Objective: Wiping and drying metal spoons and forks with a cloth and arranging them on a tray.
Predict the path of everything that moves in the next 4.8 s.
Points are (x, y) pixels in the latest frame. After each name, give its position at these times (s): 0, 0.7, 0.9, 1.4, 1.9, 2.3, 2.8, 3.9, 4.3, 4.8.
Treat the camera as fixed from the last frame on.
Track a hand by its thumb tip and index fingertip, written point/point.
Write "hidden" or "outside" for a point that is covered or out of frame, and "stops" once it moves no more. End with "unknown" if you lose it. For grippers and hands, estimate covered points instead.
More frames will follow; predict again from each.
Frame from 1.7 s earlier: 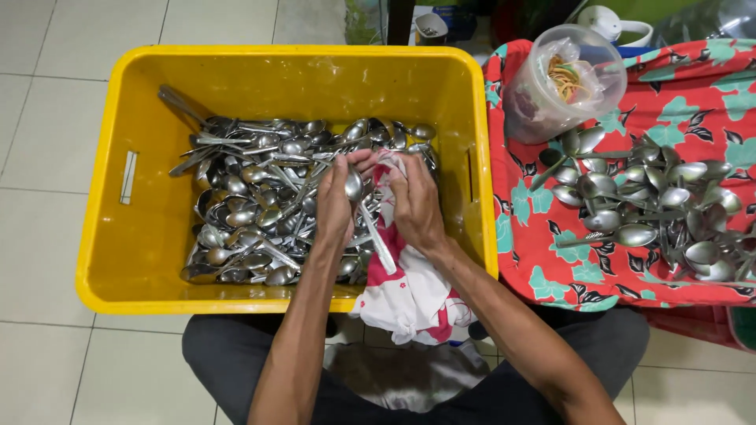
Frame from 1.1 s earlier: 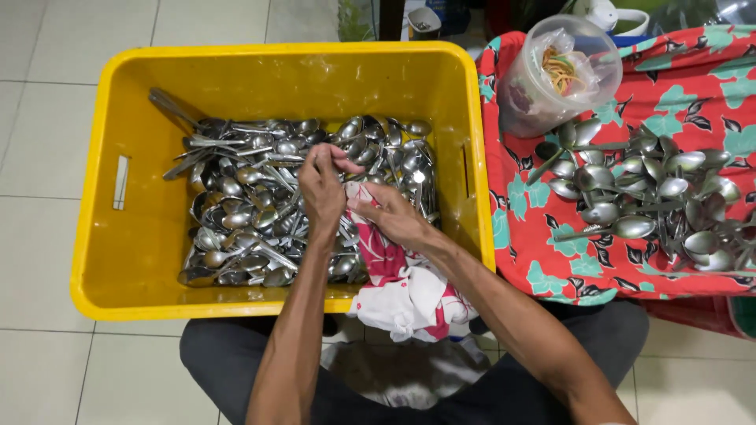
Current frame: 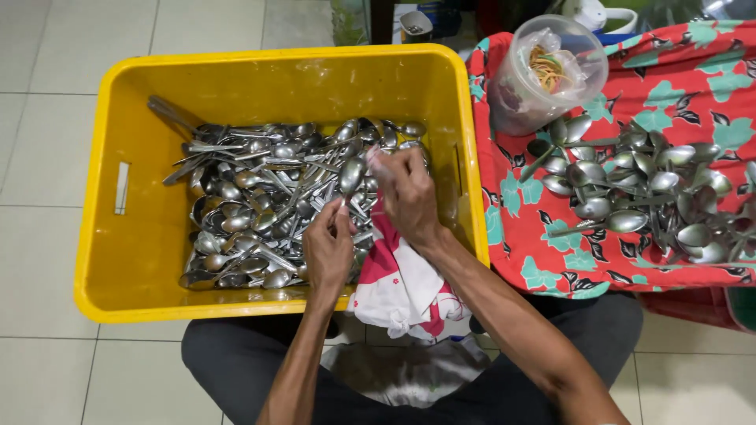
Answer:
pink and white patterned cloth: (404, 272) (392, 265) (406, 255) (402, 242) (441, 256) (537, 281) (458, 215) (450, 212) (462, 233) (456, 241)
metal spoon: (346, 195) (660, 141) hidden hidden hidden hidden hidden hidden hidden hidden
left hand: (344, 214)/(351, 205) (489, 213)/(490, 169) (372, 198)/(363, 184) (335, 209)/(359, 213) (446, 269)/(430, 256) (503, 323)/(480, 280) (357, 214)/(360, 211) (319, 214)/(318, 202) (301, 197)/(297, 195) (344, 203)/(345, 202)
right hand: (370, 171)/(366, 164) (382, 196)/(375, 182) (393, 176)/(386, 160) (450, 151)/(435, 155) (460, 212)/(441, 192) (570, 251)/(554, 207) (420, 136)/(424, 130) (439, 105)/(417, 130) (432, 113)/(424, 111) (421, 125)/(424, 123)

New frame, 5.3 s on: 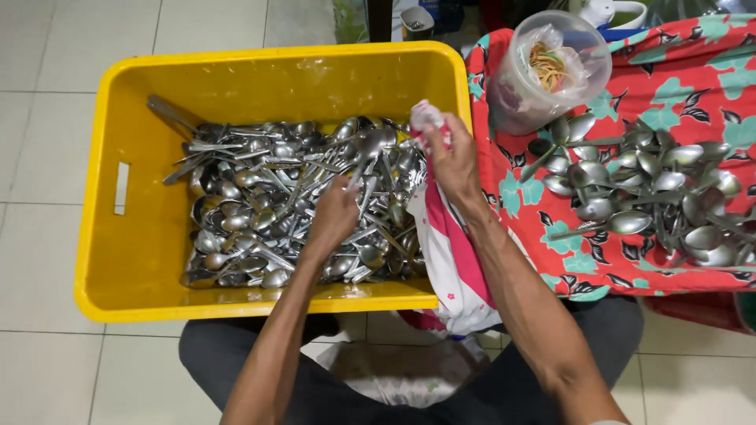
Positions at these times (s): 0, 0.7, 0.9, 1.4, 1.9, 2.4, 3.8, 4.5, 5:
pink and white patterned cloth: (451, 242) (462, 251) (466, 252) (471, 246) (467, 261) (464, 259) (468, 260) (460, 258) (445, 248)
metal spoon with blue mark on handle: (363, 165) (361, 189) (361, 188) (358, 184) (351, 190) (359, 189) (365, 175) (361, 174) (371, 167)
left hand: (359, 197)/(361, 191) (347, 208)/(355, 223) (348, 209)/(358, 223) (340, 207)/(356, 210) (341, 210)/(358, 220) (347, 215)/(352, 220) (344, 215)/(359, 218) (341, 214)/(357, 219) (348, 213)/(364, 218)
right hand: (425, 128)/(422, 122) (376, 169)/(377, 168) (380, 161)/(379, 158) (421, 137)/(420, 128) (375, 181)/(364, 168) (373, 172)/(365, 168) (380, 177)/(367, 162) (392, 155)/(388, 147) (399, 162)/(393, 160)

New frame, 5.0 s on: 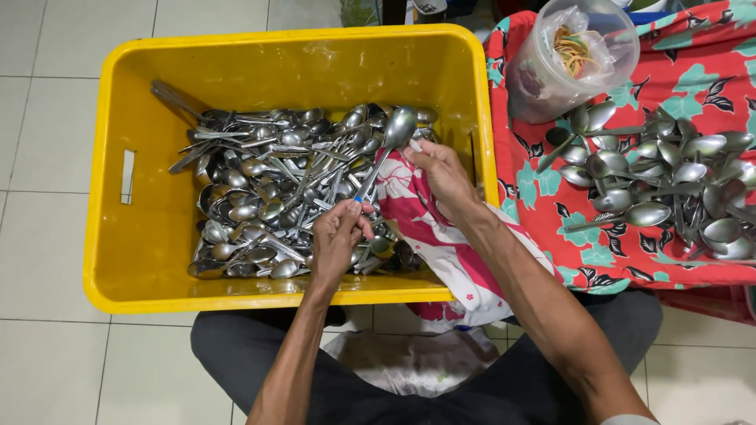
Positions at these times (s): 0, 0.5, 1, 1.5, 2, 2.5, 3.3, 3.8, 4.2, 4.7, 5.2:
pink and white patterned cloth: (455, 242) (447, 236) (459, 238) (462, 239) (471, 261) (460, 263) (470, 268) (483, 250) (462, 266) (464, 270) (442, 260)
metal spoon with blue mark on handle: (380, 159) (375, 156) (403, 135) (443, 126) (353, 198) (337, 214) (369, 215) (363, 206) (390, 202) (393, 208) (345, 198)
left hand: (357, 207)/(373, 212) (384, 213)/(401, 228) (417, 202)/(399, 189) (447, 213)/(454, 238) (332, 156)/(377, 161) (271, 183)/(340, 187) (288, 209)/(354, 156) (347, 197)/(369, 174) (387, 215)/(406, 251) (380, 212)/(400, 228) (346, 188)/(353, 189)
right hand: (408, 154)/(402, 152) (426, 148)/(405, 149) (414, 146)/(402, 145) (439, 120)/(431, 133) (371, 209)/(366, 212) (393, 229)/(388, 234) (431, 224)/(443, 239) (477, 166)/(448, 170) (386, 205)/(375, 200) (390, 192)/(388, 193) (374, 199)/(364, 198)

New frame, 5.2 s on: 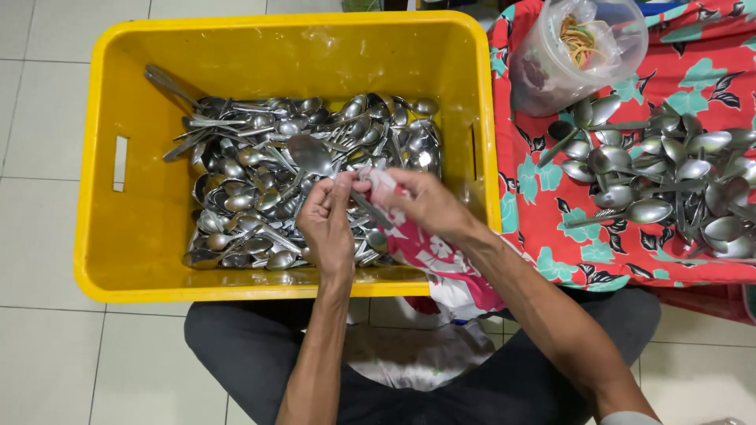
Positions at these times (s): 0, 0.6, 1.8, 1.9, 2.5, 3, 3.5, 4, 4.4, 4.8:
pink and white patterned cloth: (443, 254) (459, 267) (460, 271) (465, 268) (443, 264) (489, 252) (420, 368) (464, 346) (499, 329) (556, 335)
metal spoon with blue mark on handle: (345, 189) (340, 204) (339, 217) (348, 214) (736, 132) hidden hidden hidden hidden hidden
left hand: (346, 178)/(354, 180) (278, 163)/(304, 136) (291, 163)/(305, 150) (297, 169)/(312, 154) (415, 131)/(407, 69) (427, 292)/(435, 293) (451, 400)/(437, 345) (437, 330)/(449, 308) (485, 360)/(490, 347) (517, 364)/(524, 301)
right hand: (375, 190)/(365, 189) (374, 210)/(365, 216) (375, 203)/(360, 187) (364, 199)/(348, 182) (396, 197)/(383, 180) (548, 199)/(537, 163) unknown

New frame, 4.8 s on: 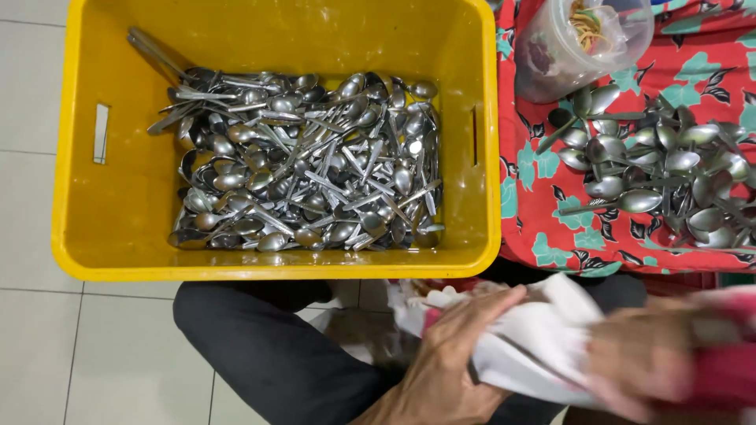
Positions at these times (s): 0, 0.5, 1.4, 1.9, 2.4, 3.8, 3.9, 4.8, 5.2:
pink and white patterned cloth: (555, 336) (488, 204) (486, 204) (474, 233) (469, 242) (472, 236) stops
metal spoon: hidden hidden hidden (332, 140) (368, 132) (346, 148) (346, 147) (337, 152) (353, 165)
left hand: (518, 368)/(527, 304) (396, 254)/(397, 239) (390, 177)/(384, 179) (299, 149)/(304, 166) (324, 149)/(332, 167) (336, 152)/(328, 173) (340, 153)/(333, 173) (299, 150)/(319, 177) (341, 166)/(333, 155)
right hand: (690, 352)/(667, 361) (547, 89)/(510, 94) (534, 77)/(514, 78) (406, 112)/(398, 94) (357, 154)/(349, 128) (379, 151)/(365, 135) (368, 160)/(349, 143) (385, 146)/(358, 123) (390, 146)/(383, 140)

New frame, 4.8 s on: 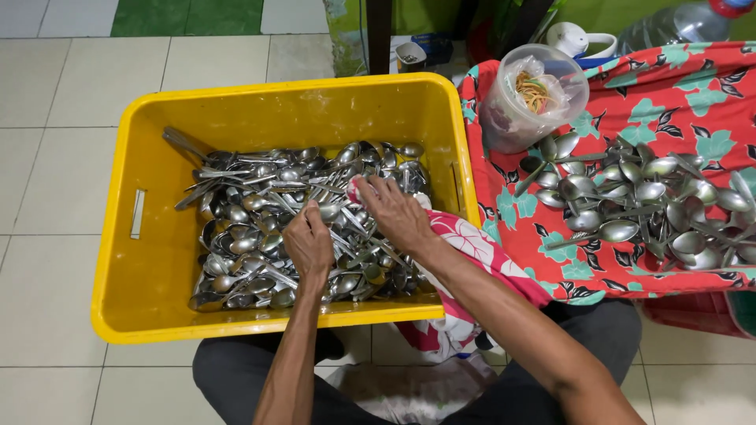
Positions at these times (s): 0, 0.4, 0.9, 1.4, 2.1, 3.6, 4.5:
pink and white patterned cloth: (470, 272) (470, 271) (470, 270) (470, 273) (462, 268) (453, 283) (456, 275)
metal spoon: (343, 204) (357, 215) (351, 204) (350, 211) (296, 217) (335, 235) (309, 185)
left hand: (310, 204)/(328, 226) (346, 216)/(339, 207) (339, 210)/(345, 212) (330, 210)/(338, 213) (302, 213)/(307, 215) (318, 223)/(314, 212) (309, 204)/(327, 200)
right hand: (385, 197)/(360, 180) (390, 198)/(383, 193) (383, 196)/(371, 183) (370, 203)/(355, 192) (410, 179)/(404, 156) (373, 228)/(368, 229) (382, 208)/(372, 212)

